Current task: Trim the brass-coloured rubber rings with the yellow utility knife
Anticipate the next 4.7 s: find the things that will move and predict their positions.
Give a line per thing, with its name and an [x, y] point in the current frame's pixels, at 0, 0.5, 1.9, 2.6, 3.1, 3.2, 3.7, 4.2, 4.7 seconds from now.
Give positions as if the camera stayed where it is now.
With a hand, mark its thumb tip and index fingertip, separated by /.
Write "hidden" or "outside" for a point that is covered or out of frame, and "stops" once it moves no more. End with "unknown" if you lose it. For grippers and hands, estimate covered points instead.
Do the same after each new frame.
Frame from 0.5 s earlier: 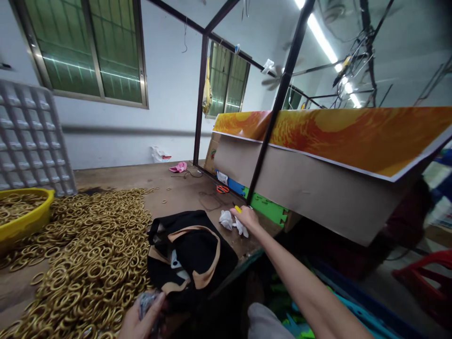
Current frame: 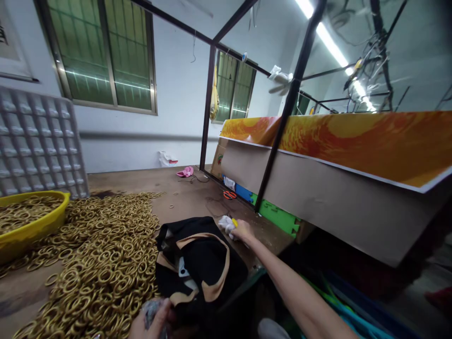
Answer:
yellow utility knife: [234, 223] [209, 243] [221, 236] [254, 191] [268, 208] [247, 217] [144, 328] outside [164, 320]
black fabric bag: [199, 266] [197, 276] [202, 267] [234, 197] [241, 203] stops
small clear plastic packet: [161, 321] [164, 322] [176, 321] [197, 247] [207, 214] [187, 244] outside outside outside
white and pink cloth: [227, 226] [177, 232] [217, 295] hidden hidden hidden hidden hidden hidden
right hand: [233, 231]/[234, 227] [193, 225]/[193, 230] [209, 251]/[216, 233] [245, 186]/[248, 187] [258, 201]/[254, 200] [234, 215]/[232, 217] outside outside outside

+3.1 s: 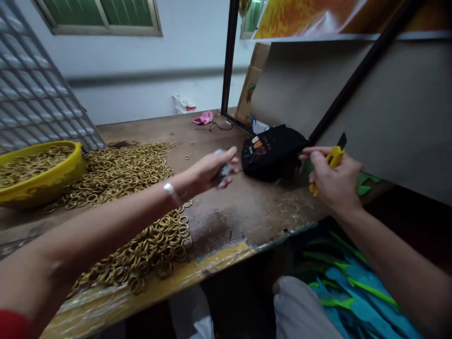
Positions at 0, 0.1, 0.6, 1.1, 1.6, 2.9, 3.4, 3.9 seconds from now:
yellow utility knife: [332, 160] [294, 175] [115, 332] outside outside outside outside outside
small clear plastic packet: [224, 169] [193, 208] outside outside outside outside outside outside
left hand: [240, 150]/[242, 162] [209, 191]/[216, 193] outside/[119, 313] outside outside outside outside outside
right hand: [315, 149]/[304, 148] [270, 172]/[264, 174] outside outside outside outside outside outside

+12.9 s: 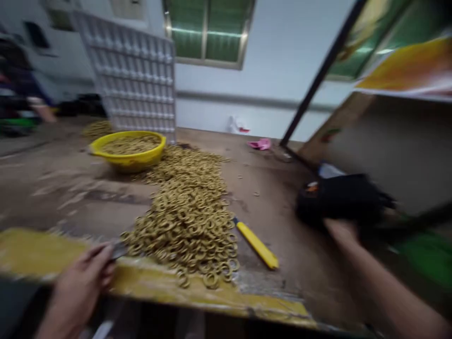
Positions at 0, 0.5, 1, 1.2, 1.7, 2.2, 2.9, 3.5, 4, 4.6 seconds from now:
grey finger guard: hidden [123, 318] outside outside outside outside outside outside outside outside

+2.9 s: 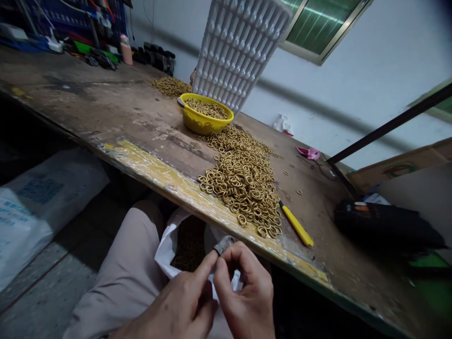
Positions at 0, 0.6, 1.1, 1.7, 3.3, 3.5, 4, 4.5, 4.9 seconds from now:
grey finger guard: [223, 246] [220, 243] [216, 244] [203, 259] [222, 261] [214, 253] [207, 247] [202, 243] [204, 245]
left hand: [214, 301]/[223, 259] [187, 267]/[226, 252] [205, 268]/[225, 248] [200, 257]/[202, 274] unknown
right hand: [223, 259]/[225, 276] [219, 263]/[221, 278] [221, 259]/[219, 266] [211, 259]/[206, 260] [205, 271]/[191, 281] [203, 251]/[181, 263] [203, 253]/[193, 248] [213, 269]/[207, 259] [214, 264]/[208, 273]

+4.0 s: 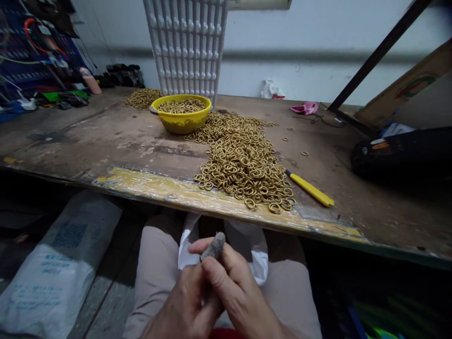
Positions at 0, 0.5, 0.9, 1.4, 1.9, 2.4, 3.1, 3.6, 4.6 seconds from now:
yellow utility knife: [311, 189] [311, 189] [311, 189] [311, 189] [304, 183] [308, 180] [249, 234] [256, 241] [242, 263]
grey finger guard: [213, 248] [210, 244] [214, 245] [223, 247] [192, 237] [197, 171] [203, 215] [219, 244] [219, 250]
brass-coloured rubber ring: hidden hidden hidden hidden hidden [203, 185] [229, 252] [232, 247] [230, 249]
left hand: [219, 289]/[224, 272] [214, 277]/[221, 269] [215, 280]/[226, 276] [229, 282]/[229, 255] [196, 247]/[191, 266] [204, 188]/[206, 182] [229, 242]/[216, 221] [232, 253]/[233, 256] [230, 256]/[231, 271]
right hand: [205, 257]/[197, 254] [224, 268]/[212, 261] [224, 262]/[221, 273] [224, 267]/[222, 279] [307, 190]/[305, 182] [307, 182]/[310, 184] [232, 238]/[227, 243] [237, 239]/[235, 244] [256, 268]/[247, 269]

